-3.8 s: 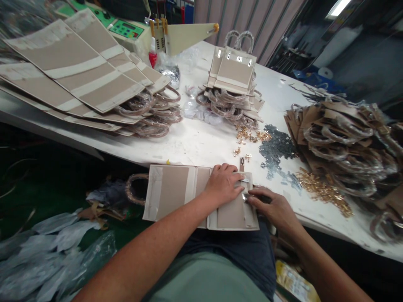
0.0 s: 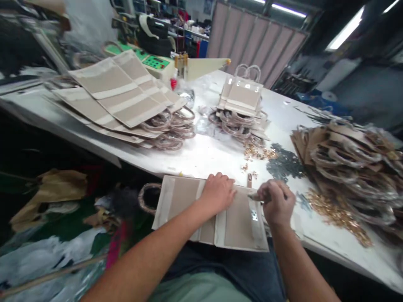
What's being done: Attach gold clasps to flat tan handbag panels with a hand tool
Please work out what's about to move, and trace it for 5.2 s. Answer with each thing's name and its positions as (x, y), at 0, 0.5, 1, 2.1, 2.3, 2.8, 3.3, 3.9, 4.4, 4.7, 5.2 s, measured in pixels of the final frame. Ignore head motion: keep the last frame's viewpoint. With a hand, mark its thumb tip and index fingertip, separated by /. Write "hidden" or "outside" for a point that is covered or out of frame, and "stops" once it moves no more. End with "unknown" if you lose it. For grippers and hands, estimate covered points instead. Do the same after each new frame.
tan handbag panel with handles: (209, 214) (211, 214) (211, 214) (211, 213) (212, 210) (214, 209) (216, 206) (214, 205) (213, 205) (213, 207) (210, 208)
flat metal hand tool: (261, 196) (262, 192) (265, 188) (267, 194) (270, 194) (287, 206) (285, 216) (286, 213) (282, 210) (274, 211) (270, 212)
left hand: (235, 192)/(232, 185) (248, 190)/(238, 188) (249, 190)/(241, 185) (250, 190)/(239, 189) (249, 192)/(245, 184) (253, 247)/(262, 222) (252, 245)/(262, 220) (249, 245)/(260, 220) (248, 247)/(259, 220) (249, 246)/(259, 222) (247, 250)/(256, 223)
right hand: (273, 182)/(268, 194) (272, 177)/(268, 191) (256, 181)/(257, 197) (280, 179)/(277, 194) (276, 180)/(273, 195) (299, 189)/(292, 202) (296, 199)/(290, 212) (303, 198)/(297, 211) (305, 197)/(297, 206) (274, 191)/(272, 208) (269, 195)/(270, 213)

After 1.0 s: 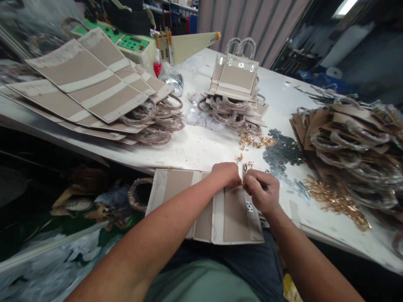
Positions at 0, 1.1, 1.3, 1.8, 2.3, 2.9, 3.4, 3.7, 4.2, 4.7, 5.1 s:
tan handbag panel with handles: (205, 210) (204, 209) (205, 207) (206, 206) (208, 203) (207, 202) (206, 201) (205, 203) (202, 204) (203, 203) (204, 222)
flat metal hand tool: (258, 184) (260, 190) (264, 190) (282, 202) (280, 213) (281, 210) (278, 205) (268, 209) (262, 210) (271, 217) outside
left hand: (244, 184)/(236, 178) (245, 184)/(234, 182) (244, 186)/(240, 177) (247, 243)/(257, 217) (246, 241)/(257, 214) (244, 241)/(255, 214) (242, 242)/(254, 215) (243, 242)/(253, 217) (241, 245)/(251, 218) (241, 244)/(252, 221) (251, 247)/(260, 233)
right hand: (248, 176)/(249, 193) (275, 173)/(272, 190) (271, 175)/(268, 190) (296, 184)/(288, 197) (292, 195)/(285, 209) (300, 193)/(293, 206) (303, 190)/(294, 201) (268, 187)/(265, 204) (263, 192)/(263, 211) (282, 196)/(275, 212) (312, 270)/(295, 281)

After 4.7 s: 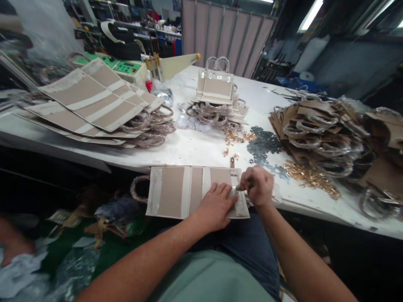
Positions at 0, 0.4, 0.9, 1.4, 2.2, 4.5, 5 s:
tan handbag panel with handles: (196, 190) (196, 198) (245, 294) (269, 246) (236, 196) hidden hidden
flat metal hand tool: (246, 185) (278, 247) (351, 224) (320, 212) (290, 201) hidden hidden
right hand: (250, 166)/(249, 181) (277, 216)/(271, 231) (328, 217)/(327, 158) (352, 187)/(317, 209) (268, 186)/(269, 190) unknown

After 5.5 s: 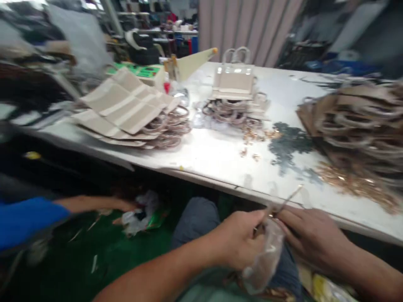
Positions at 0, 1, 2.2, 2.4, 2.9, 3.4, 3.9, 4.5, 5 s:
tan handbag panel with handles: (261, 252) (273, 231) (249, 217) (250, 210) (252, 198) (244, 190) stops
flat metal hand tool: hidden hidden (311, 236) (307, 230) (293, 213) (298, 197) (257, 150) (247, 152) (247, 153)
left hand: (288, 246)/(286, 244) (286, 216)/(286, 208) (271, 201)/(272, 199) (267, 170)/(261, 178) (246, 176)/(235, 156) (239, 171)/(231, 167) (239, 170)/(232, 165) (237, 169)/(232, 167) (235, 167)/(229, 167)
right hand: (277, 223)/(278, 225) (275, 202)/(282, 209) (286, 186)/(279, 205) (290, 183)/(284, 203) (283, 172)/(279, 186) (279, 166)/(278, 173) (263, 120)/(264, 134) (251, 123)/(251, 139) (248, 125)/(250, 140)

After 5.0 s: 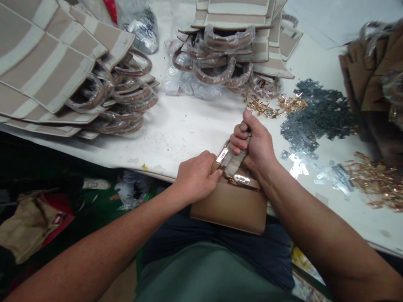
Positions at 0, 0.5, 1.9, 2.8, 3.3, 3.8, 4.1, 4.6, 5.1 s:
tan handbag panel with handles: (230, 204) (229, 203) hidden (305, 266) (302, 257) (274, 259) (285, 274) (306, 269) (290, 270)
flat metal hand tool: (239, 155) (267, 149) hidden hidden (339, 261) (269, 234) (255, 252) (252, 239) (252, 259)
right hand: (248, 102)/(248, 129) (316, 66)/(298, 114) unknown

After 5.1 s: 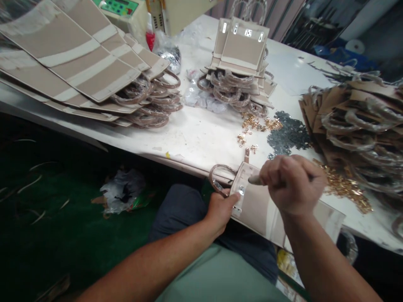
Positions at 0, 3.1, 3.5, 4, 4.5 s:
tan handbag panel with handles: (280, 218) (280, 219) (283, 212) stops
flat metal hand tool: (263, 179) hidden (282, 161) (275, 157) (290, 157)
left hand: (243, 195)/(243, 194) (243, 192)/(247, 175) (240, 183)/(246, 168) stops

